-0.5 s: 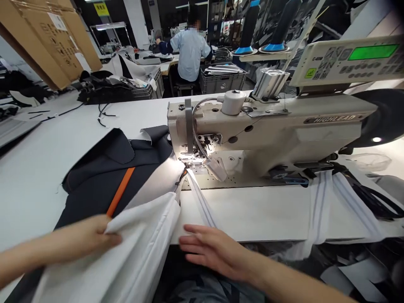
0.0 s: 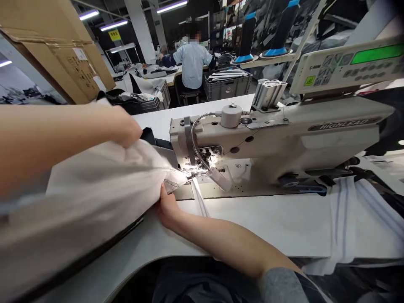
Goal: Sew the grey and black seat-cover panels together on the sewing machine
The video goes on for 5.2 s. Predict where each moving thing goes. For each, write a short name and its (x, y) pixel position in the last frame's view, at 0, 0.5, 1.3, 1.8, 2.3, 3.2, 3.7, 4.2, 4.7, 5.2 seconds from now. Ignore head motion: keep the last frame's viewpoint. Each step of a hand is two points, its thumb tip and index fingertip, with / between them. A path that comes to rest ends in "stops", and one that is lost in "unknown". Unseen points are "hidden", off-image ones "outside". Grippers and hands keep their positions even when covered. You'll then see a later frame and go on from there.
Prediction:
black seat cover with orange stripe and white lining: (101, 194) (133, 198) (122, 211) (126, 212) (130, 208) (134, 200) (136, 201) (134, 207) (140, 204) (137, 214)
white fabric strip with blue stripes: (199, 200) (199, 200) (208, 230) (208, 228) (207, 226) (209, 227) (211, 225) (211, 232) (212, 226) (221, 240)
right hand: (163, 183)/(157, 185) (181, 195)/(172, 202) (208, 191)/(202, 189) (198, 190)/(191, 184) (201, 185)/(196, 180) (199, 185)/(194, 182) (201, 182)/(197, 180) (197, 188)/(192, 185) (201, 185)/(193, 180) (191, 218)/(189, 222)

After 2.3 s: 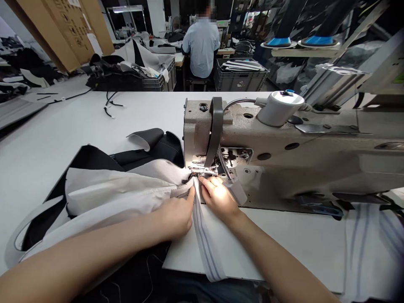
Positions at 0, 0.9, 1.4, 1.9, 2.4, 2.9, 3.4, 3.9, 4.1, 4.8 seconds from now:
black seat cover with orange stripe and white lining: (114, 206) (121, 197) (123, 199) (119, 205) (128, 200) (123, 218) (124, 207) (127, 202) (128, 200) (131, 191)
white fabric strip with blue stripes: (208, 240) (210, 243) (212, 240) (214, 251) (215, 242) (227, 265) (219, 246) (216, 241) (219, 247) (223, 264)
left hand: (185, 214)/(192, 186) (188, 205)/(196, 191) (191, 202)/(193, 189) (191, 210)/(195, 195) (194, 188)/(194, 189) (183, 207)/(182, 200) (190, 197)/(195, 184) (192, 190)/(196, 191) (192, 188)/(190, 189) (177, 209)/(187, 190)
right hand: (204, 186)/(198, 179) (202, 186)/(196, 181) (205, 184)/(199, 180) (199, 190)/(194, 185) (203, 186)/(195, 179) (189, 226)/(186, 230) (210, 185)/(202, 182) (200, 185)/(194, 180) (206, 201)/(197, 201) (203, 203)/(194, 203)

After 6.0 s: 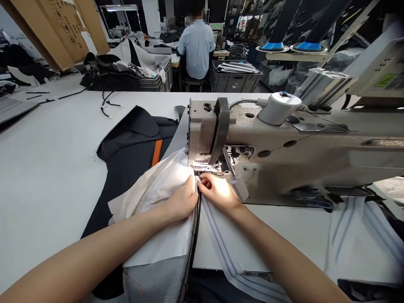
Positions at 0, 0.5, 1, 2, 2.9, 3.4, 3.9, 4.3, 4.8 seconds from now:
black seat cover with orange stripe and white lining: (145, 198) (142, 203) (145, 197) (143, 200) (115, 216) (111, 221) (108, 226) (94, 210) (88, 218)
white fabric strip with blue stripes: (224, 248) (227, 248) (233, 244) (236, 258) (213, 239) (213, 239) (213, 239) (193, 221) (183, 219)
left hand: (195, 194)/(195, 179) (189, 193)/(193, 191) (188, 187)/(193, 185) (187, 188)/(192, 187) (170, 229)/(172, 218) unknown
right hand: (200, 184)/(199, 180) (202, 178)/(198, 182) (201, 184)/(195, 181) (204, 194)/(197, 185) unknown

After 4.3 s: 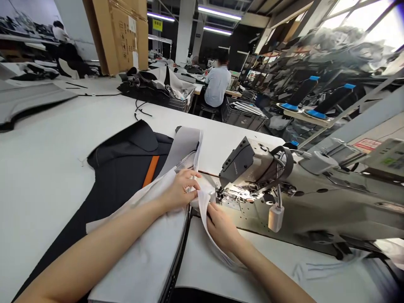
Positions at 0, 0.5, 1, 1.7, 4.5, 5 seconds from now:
black seat cover with orange stripe and white lining: (136, 210) (129, 217) (133, 214) (147, 200) (76, 247) (77, 251)
white fabric strip with blue stripes: (218, 244) (213, 239) (232, 281) (380, 298) hidden hidden
small thread snips: hidden (197, 208) (216, 256) (332, 285) hidden hidden
left hand: (197, 192)/(199, 195) (199, 194)/(200, 196) (202, 205)/(204, 191) (175, 200)/(171, 173) (153, 180)/(150, 167) (134, 228)/(138, 205)
right hand: (205, 214)/(202, 216) (194, 207)/(194, 212) (222, 265)/(222, 263) (328, 282)/(327, 269) unknown

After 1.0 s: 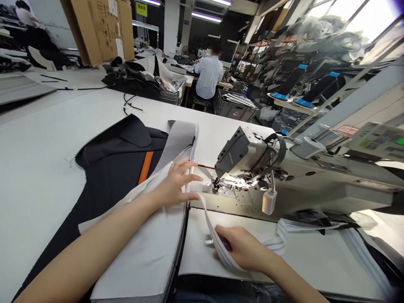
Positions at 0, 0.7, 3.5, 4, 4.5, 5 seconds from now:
black seat cover with orange stripe and white lining: (129, 210) (144, 195) (72, 249) (73, 253) (92, 250) (98, 270)
white fabric strip with blue stripes: (230, 261) (352, 259) hidden hidden hidden hidden
small thread snips: (215, 242) (315, 253) hidden hidden hidden hidden
left hand: (199, 196)/(200, 182) (172, 193)/(166, 167) (148, 175)/(144, 162) (132, 224)/(134, 201) (168, 217)/(168, 193) (127, 173)/(129, 163)
right hand: (221, 248)/(221, 247) (312, 252)/(311, 241) unknown

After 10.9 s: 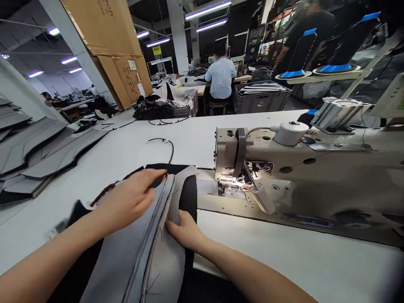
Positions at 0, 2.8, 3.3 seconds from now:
grey-backed seat-cover panel: (145, 244) (168, 252) (172, 237)
left hand: (150, 191)/(160, 174) (190, 188)/(194, 180) (191, 190)/(200, 182)
right hand: (167, 225)/(165, 222) (205, 235)/(188, 226) (200, 233)/(192, 223)

